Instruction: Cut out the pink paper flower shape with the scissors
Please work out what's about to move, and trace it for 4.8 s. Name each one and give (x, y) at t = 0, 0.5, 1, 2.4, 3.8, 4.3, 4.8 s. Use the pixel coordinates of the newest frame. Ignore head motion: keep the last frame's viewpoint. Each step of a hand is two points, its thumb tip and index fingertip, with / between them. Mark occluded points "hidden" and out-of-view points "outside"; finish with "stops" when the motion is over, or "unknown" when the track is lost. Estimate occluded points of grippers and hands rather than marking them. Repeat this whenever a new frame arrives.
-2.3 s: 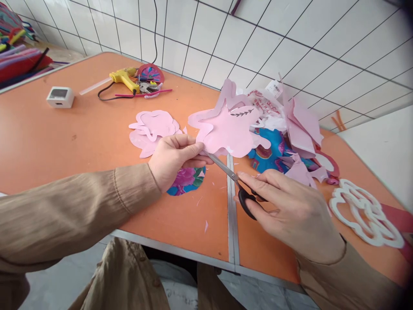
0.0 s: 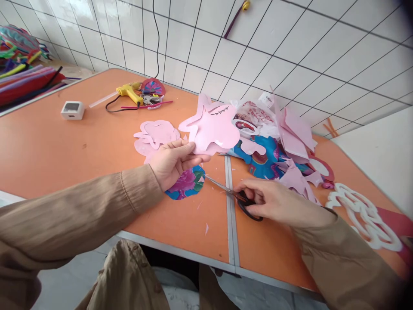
layered pink paper flower cutout: (212, 127) (222, 131) (223, 139) (223, 147) (216, 145) (223, 147) (225, 147)
black-handled scissors: (235, 195) (224, 191) stops
left hand: (194, 145)/(192, 148) (200, 151)/(200, 154) (206, 154)/(201, 164) (211, 149)/(196, 169) (201, 148)/(198, 161) (211, 152)/(201, 165) (215, 159)/(205, 161)
right hand: (247, 203)/(235, 196) (214, 166)/(212, 161) (211, 158)/(213, 162) (210, 161)/(222, 171) (204, 171)/(207, 178) (209, 165)/(211, 168) (211, 162)/(216, 171)

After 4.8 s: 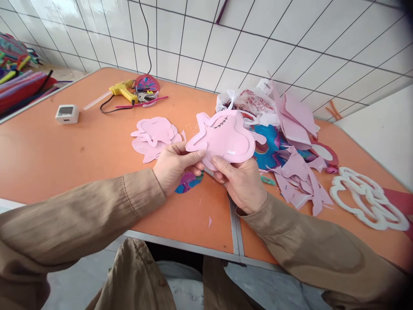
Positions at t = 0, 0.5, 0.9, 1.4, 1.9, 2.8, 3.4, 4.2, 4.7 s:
layered pink paper flower cutout: (223, 139) (223, 141) (224, 141) (228, 137) (228, 136) (221, 134) (218, 136) (211, 138) (212, 135)
left hand: (212, 152)/(203, 155) (207, 152)/(200, 132) (207, 149)/(205, 140) (206, 148)/(199, 160) (209, 152)/(202, 159) (214, 156)/(205, 155) (214, 154)/(201, 154) (200, 150)/(201, 154) (197, 153)/(202, 156)

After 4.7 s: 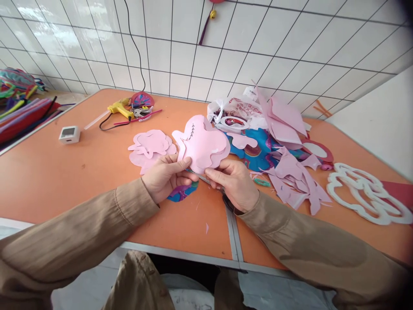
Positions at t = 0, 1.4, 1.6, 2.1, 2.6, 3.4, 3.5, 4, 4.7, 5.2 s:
layered pink paper flower cutout: (202, 145) (199, 142) (201, 140) (199, 142) (200, 141) (200, 142) (196, 148) (198, 151) (196, 147) (189, 151)
left hand: (190, 161)/(194, 164) (190, 159)/(196, 158) (193, 158)/(196, 158) (191, 159)/(197, 159) (191, 159)/(198, 159) (193, 159)/(194, 165) (198, 161)/(197, 167) (205, 167)/(201, 173) (198, 165)/(192, 172) (188, 165)/(191, 165)
right hand: (203, 169)/(210, 179) (205, 165)/(212, 174) (202, 167)/(208, 175) (201, 167)/(208, 175) (206, 165)/(213, 175) (205, 167)/(213, 175) (206, 164)/(214, 173) (206, 165)/(211, 175) (206, 178)/(212, 184) (241, 201)/(227, 197)

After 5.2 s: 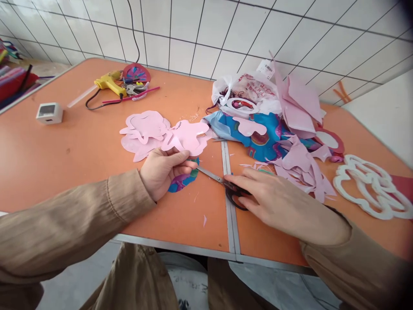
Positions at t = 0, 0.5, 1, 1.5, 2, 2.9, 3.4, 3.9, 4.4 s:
layered pink paper flower cutout: (188, 138) (188, 139) (193, 136) (192, 137) (197, 138) (204, 138) stops
black-handled scissors: (224, 182) (261, 182) (245, 169) hidden hidden (249, 171) stops
left hand: (187, 154)/(190, 154) (190, 154)/(191, 155) (193, 156)/(195, 159) (195, 157)/(196, 159) (196, 159)/(198, 162) (201, 163)/(201, 165) (200, 163)/(202, 165) (200, 161)/(200, 163) (205, 164)/(201, 166)
right hand: (242, 193)/(227, 188) (252, 212)/(232, 187) (256, 173)/(231, 169) unknown

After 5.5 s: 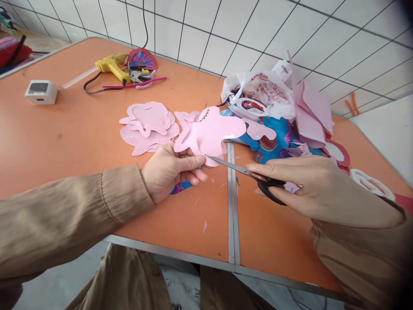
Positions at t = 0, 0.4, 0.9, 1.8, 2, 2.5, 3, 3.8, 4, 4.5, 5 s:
layered pink paper flower cutout: (208, 133) (207, 134) (205, 134) (204, 135) (204, 135) (206, 134) (193, 133) (198, 131) (198, 132) (206, 139) (211, 138)
black-handled scissors: (252, 174) (252, 173) (249, 173) (247, 173) (247, 173) (249, 175) (244, 179) (219, 185) stops
left hand: (210, 161)/(204, 164) (207, 159)/(208, 164) (207, 160)/(208, 163) (204, 160)/(206, 163) (203, 160)/(205, 163) (206, 161)/(208, 163) (197, 147)/(198, 151) (210, 149)/(198, 154) (208, 151)/(199, 155) (222, 161)/(209, 157) (206, 149)/(206, 157)
right hand: (265, 177)/(244, 174) (262, 177)/(243, 174) (262, 175)/(242, 172) (262, 175)/(243, 176) (262, 176)/(244, 180) (261, 178)/(245, 181) (258, 186)/(251, 181) (212, 163)/(209, 159) (207, 153)/(210, 157) (218, 152)/(223, 160) (223, 150)/(230, 158)

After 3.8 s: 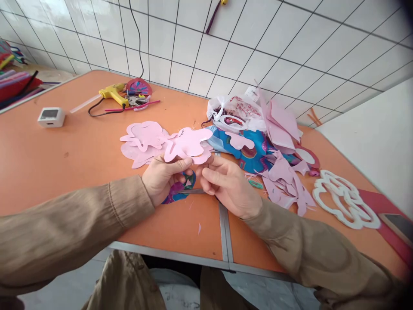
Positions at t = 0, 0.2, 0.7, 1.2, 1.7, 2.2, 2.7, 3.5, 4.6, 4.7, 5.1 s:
layered pink paper flower cutout: (188, 145) (188, 146) (194, 151) (199, 150) (198, 140) (199, 139) (198, 141) (197, 142) (193, 144) (193, 143) (190, 140)
left hand: (198, 159)/(190, 164) (197, 161)/(190, 165) (207, 167)/(199, 165) (196, 159)/(196, 165) (189, 161)/(189, 166) (190, 160)/(193, 164) (190, 161)/(197, 167) (189, 166)/(196, 165) (196, 163)/(192, 168) (197, 162)/(191, 169) (189, 160)/(191, 163)
right hand: (200, 169)/(199, 167) (195, 162)/(199, 166) (205, 161)/(210, 167) (209, 160)/(216, 165) (206, 162)/(211, 166) (207, 161)/(211, 166) (206, 160)/(212, 165) (206, 162)/(213, 167) (203, 164)/(209, 170) (203, 164)/(210, 169) (203, 169)/(208, 175)

